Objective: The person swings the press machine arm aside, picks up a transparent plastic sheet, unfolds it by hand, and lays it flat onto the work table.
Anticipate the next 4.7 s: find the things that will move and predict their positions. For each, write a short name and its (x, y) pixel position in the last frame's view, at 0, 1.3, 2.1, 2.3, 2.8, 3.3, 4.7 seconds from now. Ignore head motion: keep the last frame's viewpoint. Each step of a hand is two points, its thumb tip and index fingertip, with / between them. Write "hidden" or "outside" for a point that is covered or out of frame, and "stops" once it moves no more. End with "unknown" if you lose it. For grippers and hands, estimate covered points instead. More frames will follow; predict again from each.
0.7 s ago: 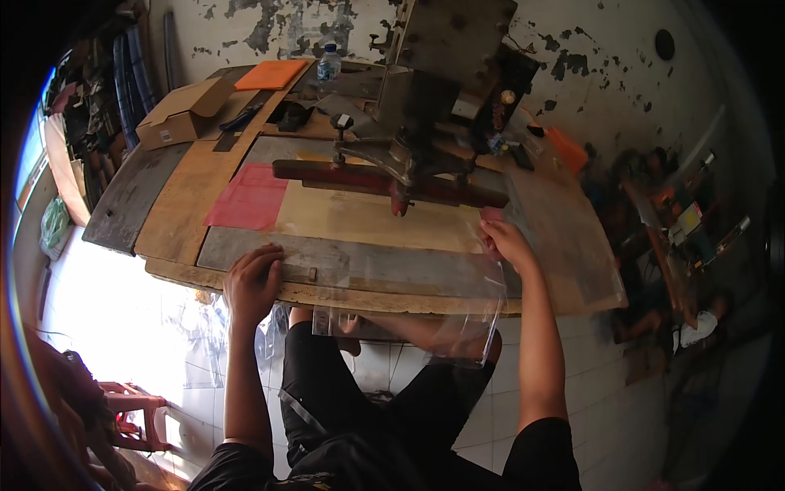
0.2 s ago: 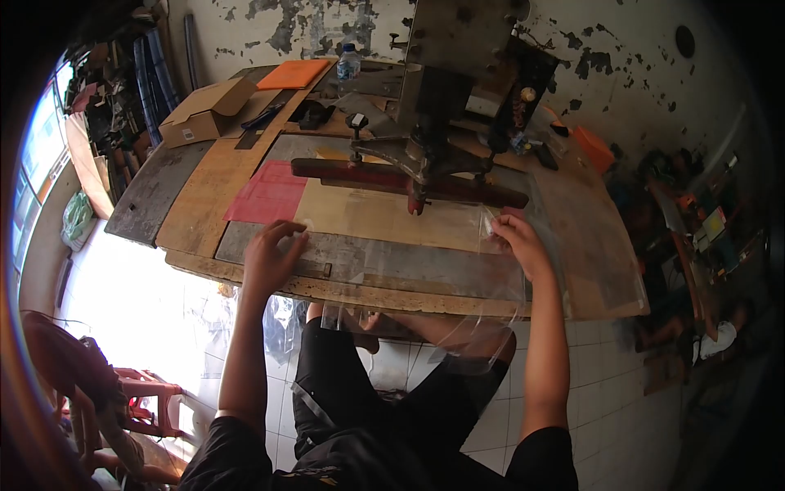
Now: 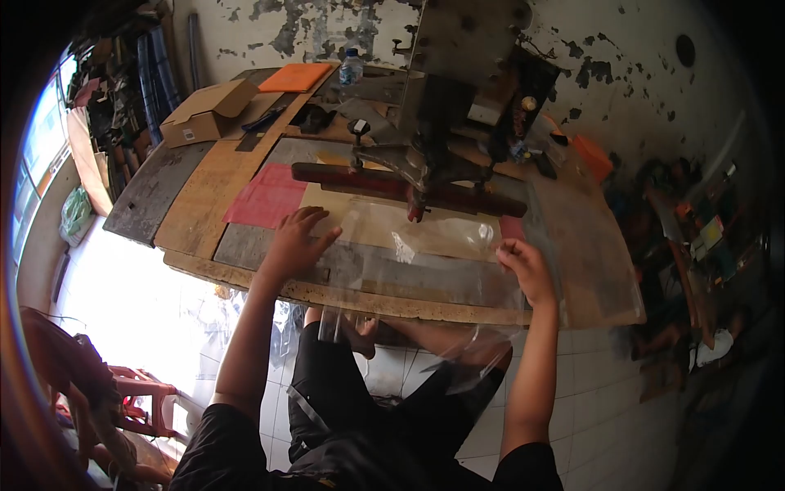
transparent plastic sheet: (420, 276) (409, 284) (405, 278) (405, 277) (414, 283) (373, 289) (356, 321)
left hand: (336, 231)/(325, 217) (333, 239)/(333, 240) (334, 242)/(338, 240) (335, 244)/(336, 238) (344, 260)/(339, 245) (440, 351)/(436, 338) (423, 337)/(426, 328)
right hand: (500, 254)/(495, 252) (505, 261)/(500, 270) (506, 261)/(502, 276) (506, 261)/(501, 275) (504, 263)/(500, 276) (476, 311)/(465, 314) (427, 344)/(430, 309)

